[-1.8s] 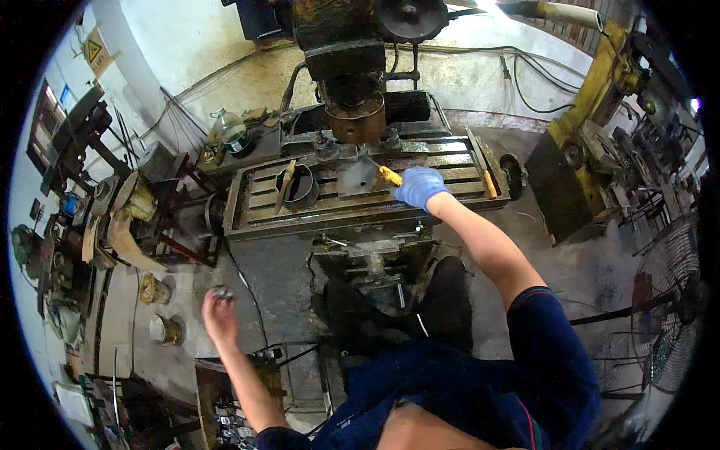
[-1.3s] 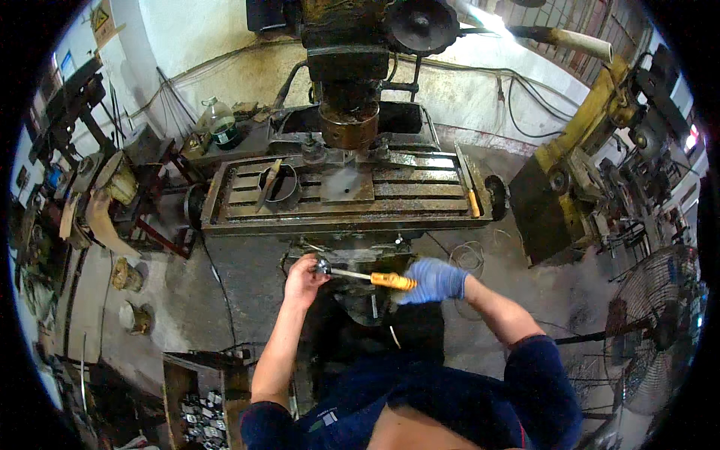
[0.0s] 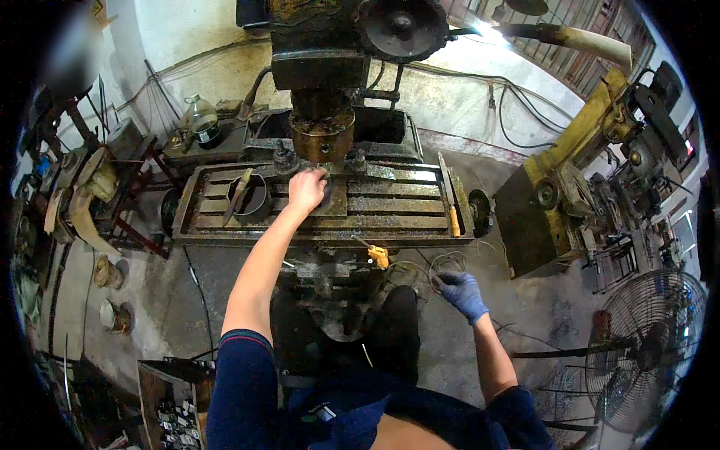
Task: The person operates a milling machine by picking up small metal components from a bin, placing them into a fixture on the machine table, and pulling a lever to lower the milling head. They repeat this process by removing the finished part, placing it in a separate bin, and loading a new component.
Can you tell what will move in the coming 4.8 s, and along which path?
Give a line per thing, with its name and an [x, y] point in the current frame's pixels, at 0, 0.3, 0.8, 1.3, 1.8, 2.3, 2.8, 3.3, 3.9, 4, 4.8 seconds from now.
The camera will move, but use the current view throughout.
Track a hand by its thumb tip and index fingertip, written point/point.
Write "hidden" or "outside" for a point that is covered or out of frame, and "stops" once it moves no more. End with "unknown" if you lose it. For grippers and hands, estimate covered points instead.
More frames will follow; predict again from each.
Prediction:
wooden-handled oil brush: [237, 195] [237, 195] [237, 195] [237, 195] [237, 195] [237, 195] [237, 195] [236, 193] [295, 174] [303, 172] [313, 186]
long feed lever with taped handle: [557, 36] [557, 36] [536, 73] [521, 99] [508, 113] [511, 113] [511, 115] [510, 117] [509, 118] [509, 119] [493, 129]
left hand: [325, 182]/[323, 174] [321, 178]/[309, 171] [321, 176]/[309, 176] [324, 175]/[311, 175] [323, 177]/[312, 175] [321, 176]/[310, 176] [293, 187]/[288, 166] [230, 220]/[233, 193] [287, 178]/[286, 174] [295, 176]/[293, 171] [298, 193]/[299, 188]
right hand: [435, 280]/[439, 276] [489, 221]/[491, 209] [633, 119]/[604, 86] [583, 148]/[573, 134] [575, 173]/[554, 153] [574, 170]/[554, 153] [577, 180]/[554, 154] [566, 171]/[547, 158] [567, 178]/[547, 163] [566, 181]/[544, 165] [547, 201]/[521, 187]

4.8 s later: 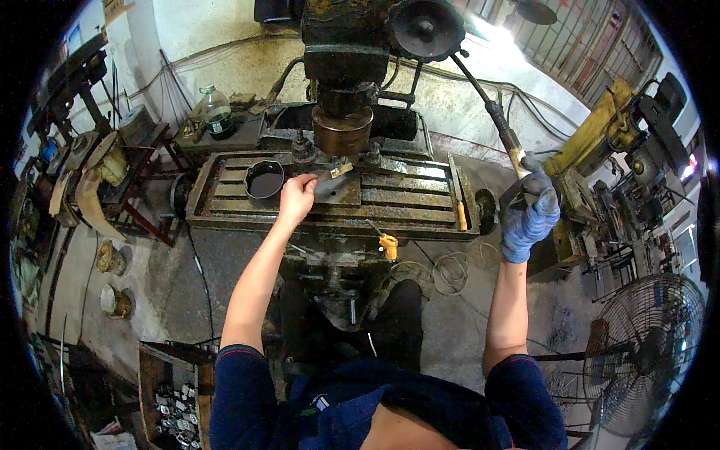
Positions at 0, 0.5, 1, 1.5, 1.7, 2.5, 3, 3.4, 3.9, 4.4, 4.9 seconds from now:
yellow air blow gun: [388, 244] [388, 244] [388, 244] [388, 244] [388, 244] [388, 244] [389, 239] [389, 220] [359, 190] [367, 195] [337, 311]
wooden-handled oil brush: [328, 175] [327, 175] [327, 174] [329, 172] [331, 168] [260, 163] [258, 180] stops
long feed lever with taped handle: [502, 125] [496, 127] [515, 123] [537, 110] [542, 98] [547, 32] stops
left hand: [313, 181]/[314, 177] [312, 184]/[313, 179] [314, 188]/[315, 180] [317, 181]/[320, 178] [319, 177]/[321, 174] [252, 180]/[252, 171] [247, 198]/[240, 189] [211, 246]/[206, 240] [213, 261]/[208, 256] [264, 256]/[265, 244] [279, 283]/[284, 275]
right hand: [549, 191]/[526, 179] [537, 196]/[516, 184] [548, 187]/[529, 170] [575, 148]/[563, 127] [594, 132]/[578, 111] [480, 213]/[480, 205] [379, 251]/[383, 250] [390, 237]/[409, 230] [364, 208]/[382, 206] [364, 213]/[387, 212] [348, 326]/[359, 314]

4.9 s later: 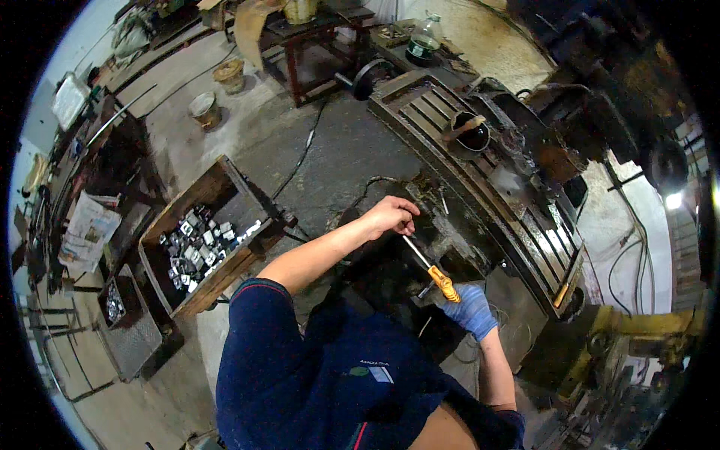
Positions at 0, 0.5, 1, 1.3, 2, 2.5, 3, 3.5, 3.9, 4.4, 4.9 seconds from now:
yellow air blow gun: [440, 280] [442, 280] [442, 281] [442, 279] [433, 254] [550, 251] [509, 262] stops
small square metal component: hidden hidden hidden [228, 210] [379, 172] [495, 182] [512, 177] [522, 172] stops
left hand: [410, 217]/[418, 214] [225, 193]/[227, 184] [222, 224]/[223, 217] [227, 224]/[224, 213] [374, 165]/[382, 162] [496, 192]/[497, 180] [507, 182]/[513, 172] [517, 177]/[519, 169] [514, 173]/[519, 162] [515, 176]/[508, 166] [515, 174]/[505, 166]
right hand: [437, 300]/[448, 297] [435, 303]/[442, 292] [432, 303]/[439, 288] [431, 301]/[437, 285] [424, 276]/[439, 279] [530, 258]/[534, 255] [505, 269]/[506, 270] [523, 302]/[527, 300] unknown

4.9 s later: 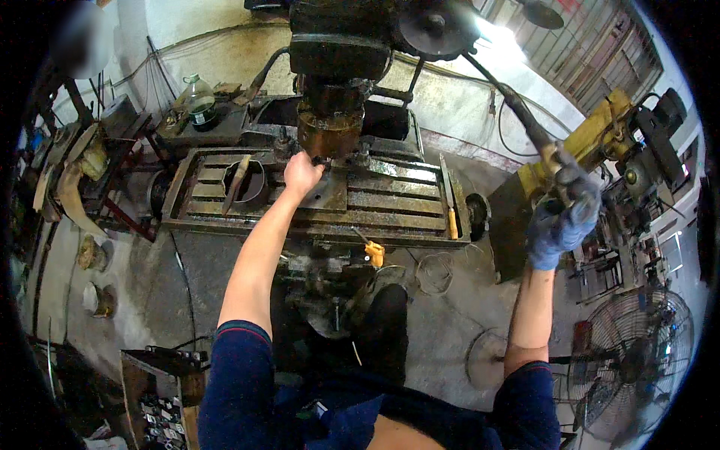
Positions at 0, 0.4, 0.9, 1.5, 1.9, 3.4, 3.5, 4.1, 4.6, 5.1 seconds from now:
yellow air blow gun: [374, 252] [374, 252] [374, 252] [374, 252] [374, 252] [374, 252] [374, 252] [374, 252] [397, 237] [351, 196]
long feed lever with taped handle: [525, 117] [533, 122] [532, 134] [517, 143] [508, 146] [566, 117] [571, 118] [581, 91] stops
small square metal component: hidden hidden hidden hidden hidden hidden hidden [137, 382] [150, 307] [187, 303]
left hand: [321, 168]/[308, 169] [321, 167]/[308, 168] [312, 173]/[308, 163] [213, 262]/[213, 250] [155, 285]/[155, 277] [178, 399]/[172, 391] [175, 397]/[168, 389] [130, 376]/[131, 375] [139, 309]/[141, 308] [174, 296]/[182, 293]
right hand: [585, 196]/[568, 177] [590, 191]/[571, 185] [582, 201]/[560, 192] [560, 210]/[538, 200] [548, 213]/[525, 201] [601, 148]/[603, 130] [604, 144]/[605, 125] [401, 259]/[403, 252] [377, 253]/[390, 239] [352, 219]/[370, 216]

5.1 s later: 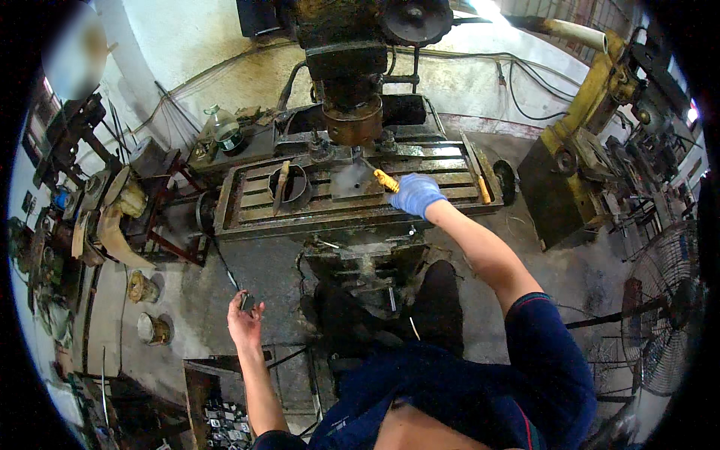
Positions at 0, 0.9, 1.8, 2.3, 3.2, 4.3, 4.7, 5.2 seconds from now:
yellow air blow gun: [385, 180] [425, 208] [416, 227] stops
long feed lever with taped handle: [543, 25] [543, 25] [543, 25] [543, 25] [510, 74] [508, 73] [504, 78] [510, 80]
small square metal component: [248, 303] [340, 250] [349, 169] [353, 157] [355, 157] [353, 155] [350, 158] [356, 157]
left hand: [235, 297]/[243, 294] [338, 232]/[336, 244] [350, 175]/[345, 170] [355, 165]/[349, 159] [356, 162]/[348, 159] [357, 162]/[344, 171] [346, 167]/[340, 159] [284, 205]/[272, 188]
right hand: [390, 200]/[405, 196] [428, 235]/[433, 227] [467, 258]/[471, 257] [483, 243]/[485, 236] [582, 110]/[564, 105] [581, 117]/[561, 114] [572, 121]/[554, 115] [577, 123]/[556, 115]

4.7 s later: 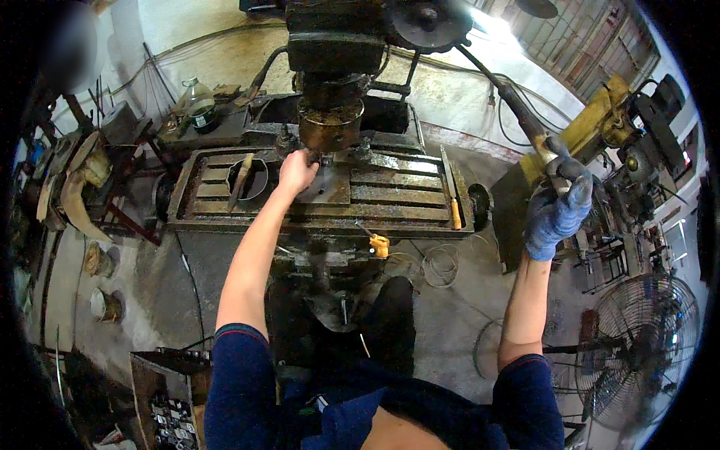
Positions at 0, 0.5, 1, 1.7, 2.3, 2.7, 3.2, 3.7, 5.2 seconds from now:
yellow air blow gun: [379, 244] [379, 244] [379, 244] [379, 244] [379, 244] [379, 244] [379, 244] [379, 244] [397, 220]
wooden-handled oil brush: [240, 181] [244, 179] [293, 168] [311, 161] [311, 170] [318, 171] [315, 167] [312, 163] [236, 179]
long feed lever with taped handle: [522, 112] [522, 111] [522, 112] [510, 119] [498, 126] [502, 124] [504, 117] [528, 88] [564, 50]
left hand: [315, 167]/[312, 157] [243, 200]/[233, 180] [278, 176]/[280, 174] [299, 164]/[298, 160] [298, 177]/[298, 174] [302, 182]/[302, 177] [298, 182]/[297, 172] [298, 177]/[299, 170] [196, 261]/[190, 252]
right hand: [581, 176]/[561, 163] [585, 178]/[562, 162] [585, 179]/[566, 163] [570, 190]/[544, 181] [547, 200]/[526, 192] [551, 197]/[532, 191] [569, 179]/[546, 167] [614, 135]/[586, 128] [386, 240]/[403, 221]

